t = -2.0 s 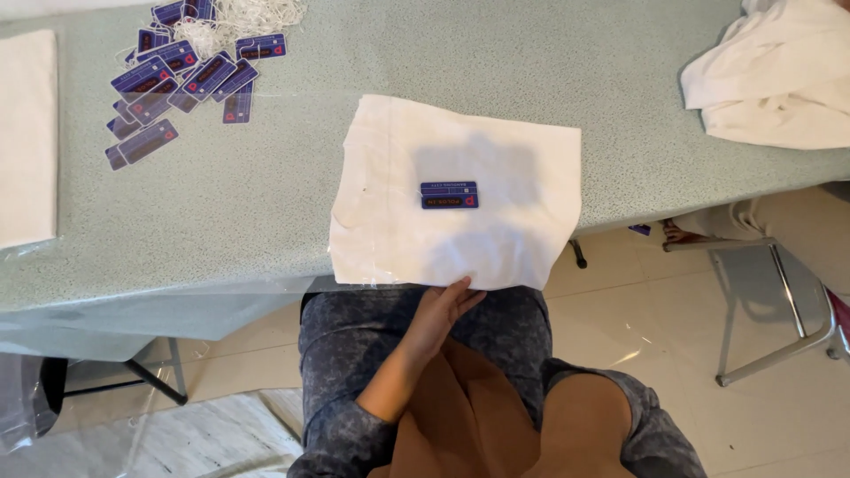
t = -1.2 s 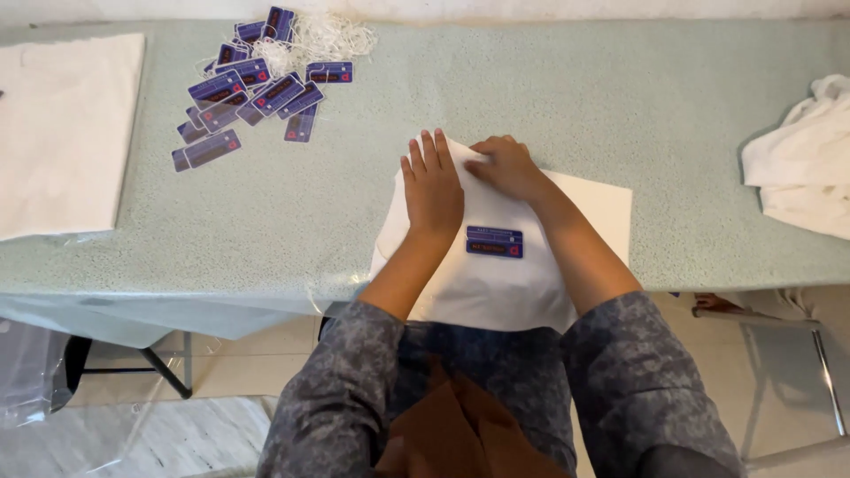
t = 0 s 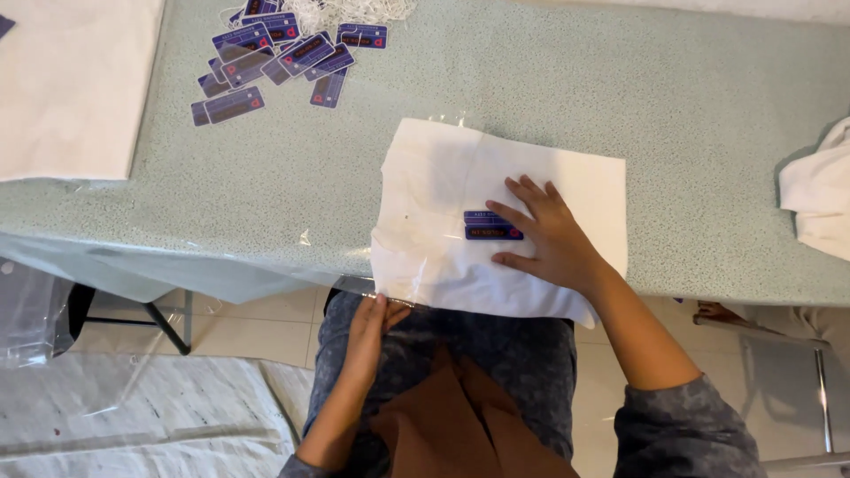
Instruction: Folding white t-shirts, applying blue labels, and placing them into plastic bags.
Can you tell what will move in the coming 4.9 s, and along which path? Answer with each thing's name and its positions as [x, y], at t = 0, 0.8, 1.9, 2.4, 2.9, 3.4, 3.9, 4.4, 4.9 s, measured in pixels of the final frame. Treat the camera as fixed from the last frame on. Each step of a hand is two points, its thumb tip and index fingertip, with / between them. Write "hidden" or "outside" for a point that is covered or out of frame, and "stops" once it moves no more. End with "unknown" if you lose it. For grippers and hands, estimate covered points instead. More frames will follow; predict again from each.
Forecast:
folded white t-shirt with blue label: [498, 223] [462, 211] [455, 204] [455, 205] [449, 204] [431, 199] [488, 204] [516, 207] [515, 209]
clear plastic bag: [312, 202] [308, 191] [306, 193] [308, 185] [307, 189] [299, 186] [355, 144] [418, 146] [421, 147]
left hand: [382, 299]/[389, 289] [385, 294]/[403, 304] [195, 235]/[192, 218] [224, 216]/[199, 173] [219, 219]/[174, 192] [211, 210]/[170, 184] [291, 138]/[280, 98] [447, 279]/[439, 261] [438, 301]/[431, 295]
right hand: [494, 256]/[492, 202] [446, 246]/[460, 177] [446, 233]/[447, 176] [442, 230]/[453, 164] [431, 237]/[434, 173] [411, 224]/[410, 180] [478, 211]/[485, 187] [645, 236]/[614, 206] [574, 342]/[559, 344]

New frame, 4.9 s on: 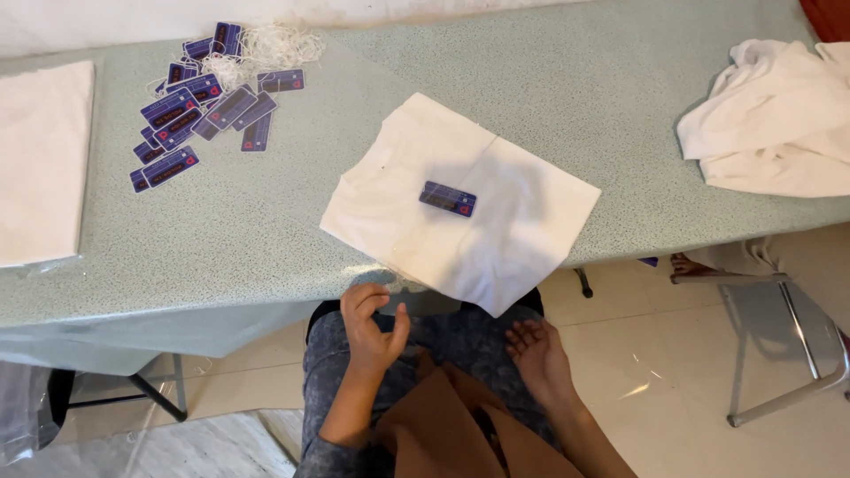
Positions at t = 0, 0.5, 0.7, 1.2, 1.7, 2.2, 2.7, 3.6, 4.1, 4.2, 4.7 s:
folded white t-shirt with blue label: [458, 203] [458, 203] [458, 203] [459, 199] [447, 192] [448, 193] [427, 191] [405, 190] stops
clear plastic bag: [361, 162] [361, 162] [361, 162] [360, 164] [355, 158] [354, 161] [349, 161] [342, 165] stops
left hand: [397, 302]/[387, 298] [416, 342]/[412, 331] [416, 339]/[420, 329] [394, 269]/[386, 255] [393, 259]/[391, 257] [384, 258]/[382, 256] [383, 259]/[384, 256] [383, 259]/[386, 256] [396, 239]/[397, 214] stops
right hand: [543, 317]/[530, 322] [544, 299]/[516, 297] [510, 321]/[497, 321] [433, 300]/[432, 260] [410, 260]/[404, 239] [409, 270]/[388, 243] [381, 264]/[368, 242] [397, 231]/[391, 191] [414, 220]/[404, 193] [417, 233]/[407, 197] [410, 248]/[400, 204]

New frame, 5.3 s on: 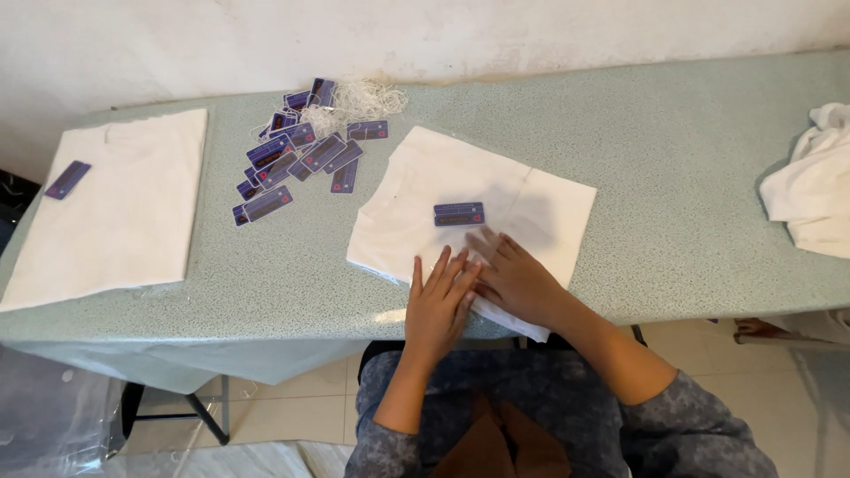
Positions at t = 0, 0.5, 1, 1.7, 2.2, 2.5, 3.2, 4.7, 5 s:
folded white t-shirt with blue label: [471, 227] [441, 213] [482, 265] [475, 266] [421, 232] [417, 234] [417, 235] [609, 159] [504, 194]
clear plastic bag: [422, 208] [415, 201] [455, 247] [461, 260] [432, 245] [432, 244] [438, 250] [614, 168] [504, 201]
left hand: [476, 290]/[483, 259] [478, 291]/[485, 261] [524, 354]/[535, 330] [539, 363]/[545, 330] [549, 367]/[549, 325] [465, 333]/[447, 279] [406, 292]/[375, 252] [492, 453]/[497, 431] [496, 458]/[503, 434]
right hand: [471, 293]/[463, 266] [430, 285]/[398, 267] [465, 350]/[446, 304] [495, 303]/[477, 264] [428, 272]/[417, 232] [510, 290]/[504, 244] [549, 233]/[535, 214] [616, 146]/[603, 114] [461, 231]/[453, 192]

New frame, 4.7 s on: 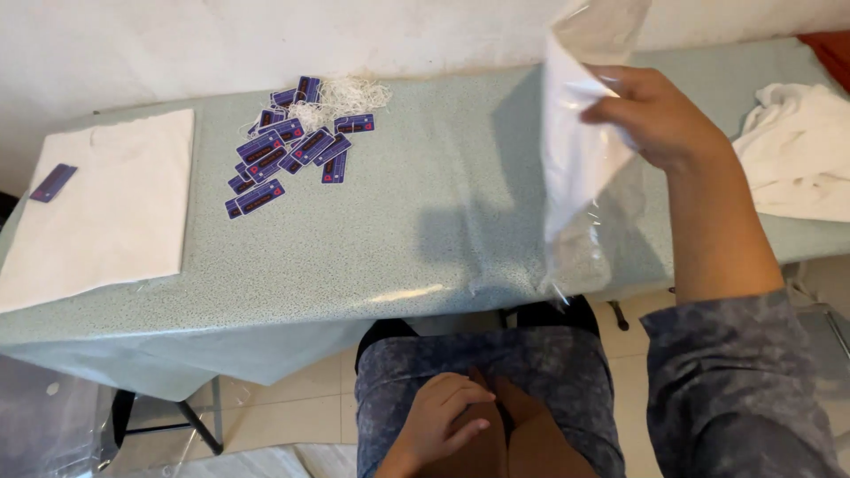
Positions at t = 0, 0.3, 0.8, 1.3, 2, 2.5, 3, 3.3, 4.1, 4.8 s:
folded white t-shirt with blue label: [579, 139] [485, 178] [481, 201] stops
clear plastic bag: [584, 146] [485, 184] [485, 208] [485, 210] [484, 211] [482, 215] [484, 212] [481, 211] [475, 203] [473, 203]
left hand: [488, 416]/[492, 398] [493, 422]/[497, 402] [495, 355]/[493, 334] [501, 333]/[492, 302] [511, 308]/[469, 269] [492, 370]/[473, 324] [417, 312]/[419, 308] [418, 304]/[415, 301] [406, 282]/[393, 268] [500, 273]/[486, 247]
right hand: [584, 123]/[570, 95] [446, 209]/[437, 177] [558, 309]/[550, 289] [545, 309]/[544, 287] [528, 296]/[540, 260] [557, 314]/[572, 288] [583, 288]/[579, 271] [586, 268]/[585, 262] [567, 235]/[580, 219] [506, 253]/[502, 241]

